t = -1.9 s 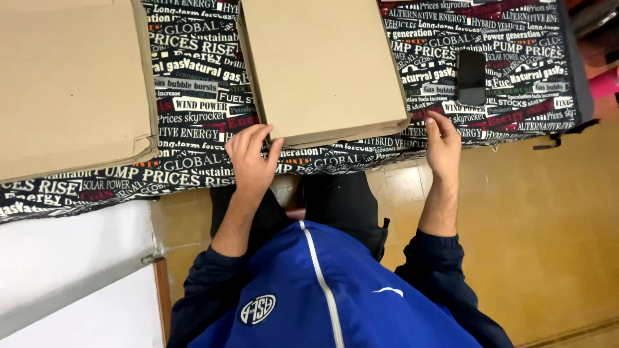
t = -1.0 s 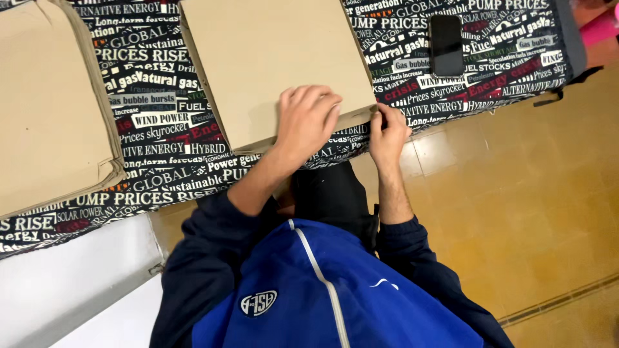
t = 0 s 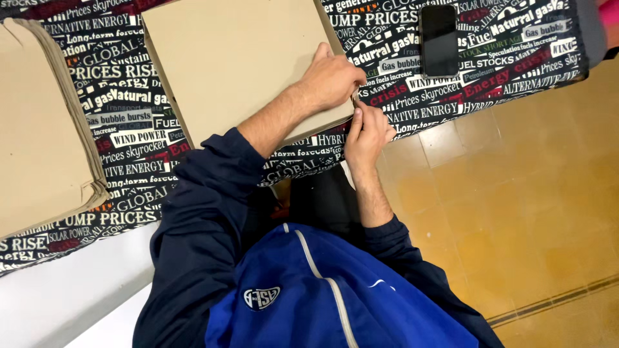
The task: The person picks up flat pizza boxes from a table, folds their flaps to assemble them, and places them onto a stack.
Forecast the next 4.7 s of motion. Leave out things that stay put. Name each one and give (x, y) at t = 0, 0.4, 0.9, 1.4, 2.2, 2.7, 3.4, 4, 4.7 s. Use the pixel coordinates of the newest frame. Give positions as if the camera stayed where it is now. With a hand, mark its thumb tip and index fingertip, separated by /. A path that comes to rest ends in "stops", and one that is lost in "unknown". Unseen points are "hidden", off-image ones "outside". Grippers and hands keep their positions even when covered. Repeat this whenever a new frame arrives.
brown cardboard pizza box: (247, 66) (247, 60) (248, 69) (242, 76) (239, 78) (238, 79) (231, 83) (231, 88) (221, 91)
left hand: (361, 85)/(361, 93) (363, 84)/(353, 84) (350, 103)/(345, 106) (342, 99)/(344, 106) (340, 108)/(339, 112) (338, 106)/(340, 113) (336, 112)/(327, 102) (332, 107)/(326, 112) (167, 150)/(143, 138)
right hand: (359, 111)/(356, 101) (361, 111)/(358, 104) (357, 116)/(351, 113) (339, 126)/(347, 114) (338, 125)/(340, 125) (337, 126)/(340, 123) (327, 124)/(331, 117) (319, 133)/(337, 108) (290, 147)/(298, 117)

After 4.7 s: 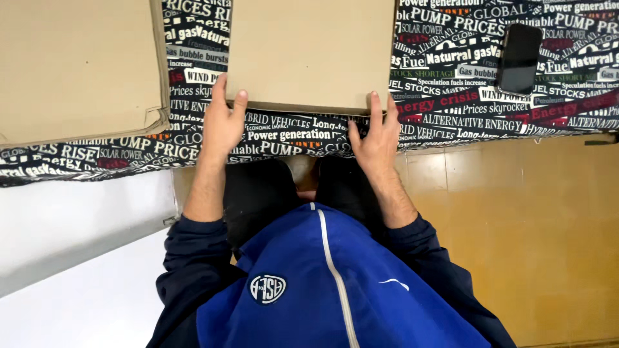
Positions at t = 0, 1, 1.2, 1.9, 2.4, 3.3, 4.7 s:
brown cardboard pizza box: (311, 48) outside outside outside outside outside hidden
brown cardboard pizza box: (75, 63) (75, 63) (75, 63) (75, 63) (75, 63) (75, 63) (100, 63)
left hand: (246, 90)/(222, 74) (242, 119)/(222, 104) (243, 116)/(229, 104) (244, 115)/(231, 101) (244, 116)/(232, 103) (244, 116)/(236, 108) (143, 132)/(122, 115)
right hand: (351, 124)/(375, 93) (476, 30)/(493, 30) outside outside outside outside (338, 122)/(342, 101)

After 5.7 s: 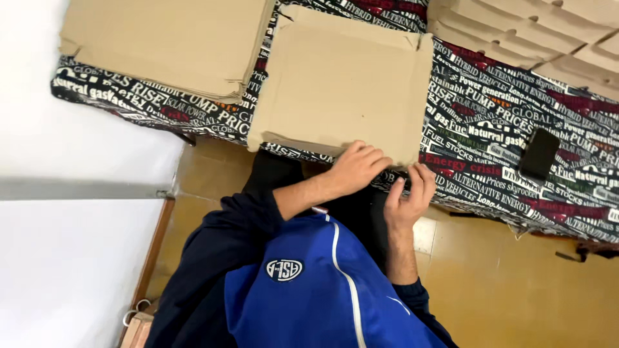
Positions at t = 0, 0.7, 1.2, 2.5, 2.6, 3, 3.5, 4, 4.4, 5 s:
brown cardboard pizza box: (343, 89) (400, 94) (398, 105) (397, 104) (399, 104) (399, 101) (406, 100) (395, 106) (361, 103) (409, 108)
left hand: (387, 167)/(389, 163) (296, 148)/(301, 132) (312, 141)/(313, 138) (309, 140)/(310, 140) (309, 139)/(311, 139) (312, 138)/(312, 137) (329, 142)/(331, 138) (301, 129)/(304, 116) (312, 139)/(317, 133) (310, 135)/(319, 128)
right hand: (401, 177)/(410, 165) (445, 169)/(444, 166) (393, 161)/(397, 154) (368, 173)/(381, 161) (369, 173)/(380, 161) (379, 160)/(385, 161) (383, 154)/(407, 156) (356, 164)/(357, 161) (404, 171)/(410, 163) (381, 173)/(390, 160)

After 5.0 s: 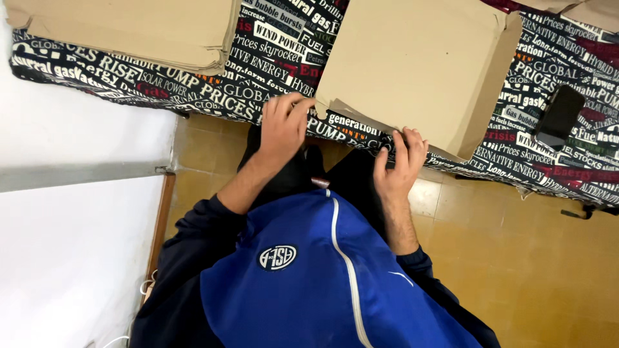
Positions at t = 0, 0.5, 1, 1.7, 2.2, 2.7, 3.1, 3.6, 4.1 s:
brown cardboard pizza box: (416, 70) (426, 73) (428, 74) (408, 76) (384, 70) (380, 63) (409, 61) stops
left hand: (305, 108)/(314, 99) (339, 106)/(337, 103) (321, 106)/(323, 93) (278, 101)/(279, 88) (311, 110)/(312, 95) (338, 124)/(338, 118) (384, 152)/(396, 139) (320, 126)/(317, 107) (330, 124)/(320, 97)
right hand: (385, 147)/(394, 132) (384, 149)/(393, 134) (383, 152)/(387, 139) (311, 140)/(317, 120) (362, 174)/(364, 159) (416, 139)/(425, 123) (411, 150)/(422, 136) (386, 141)/(400, 125) (386, 142)/(398, 128)

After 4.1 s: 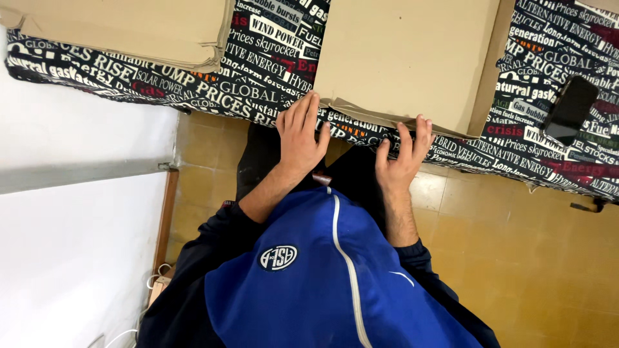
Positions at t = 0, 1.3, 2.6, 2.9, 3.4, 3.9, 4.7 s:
brown cardboard pizza box: (411, 53) (419, 54) (421, 57) (424, 59) (420, 55) (350, 54) (420, 65)
left hand: (328, 121)/(318, 94) (351, 124)/(350, 95) (340, 106)/(342, 102) (341, 108)/(343, 104) (300, 110)/(302, 101) (264, 99)/(260, 78) (330, 130)/(334, 115)
right hand: (387, 138)/(399, 124) (388, 139)/(400, 123) (390, 137)/(403, 121) (390, 136)/(401, 120) (354, 120)/(364, 102) (311, 158)/(318, 145) (383, 148)/(390, 134)

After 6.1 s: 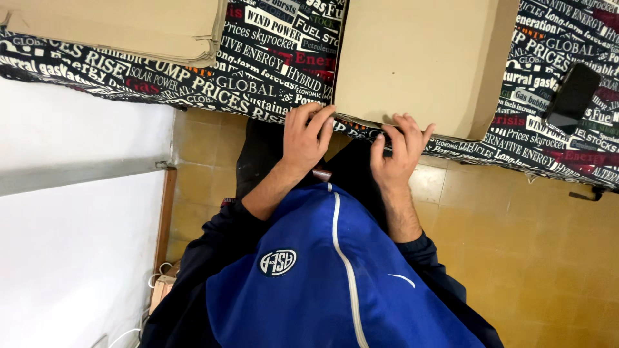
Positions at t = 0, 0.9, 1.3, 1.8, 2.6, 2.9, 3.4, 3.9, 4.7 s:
brown cardboard pizza box: (422, 60) (420, 55) (415, 42) (474, 50) (432, 49) (433, 49) (429, 55) (428, 57) (422, 62)
left hand: (332, 117)/(334, 107) (330, 122)/(335, 106) (330, 124)/(333, 106) (346, 150)/(328, 103) (345, 105)/(340, 86) (339, 94)/(338, 79) (340, 111)/(337, 90) stops
right hand: (381, 133)/(383, 127) (351, 109)/(347, 106) (411, 79)/(406, 79) (582, 138)/(584, 140) (482, 141)/(485, 141) (480, 140)/(503, 141) (481, 137)/(506, 126) (480, 136)/(511, 124) (488, 128)/(498, 119)

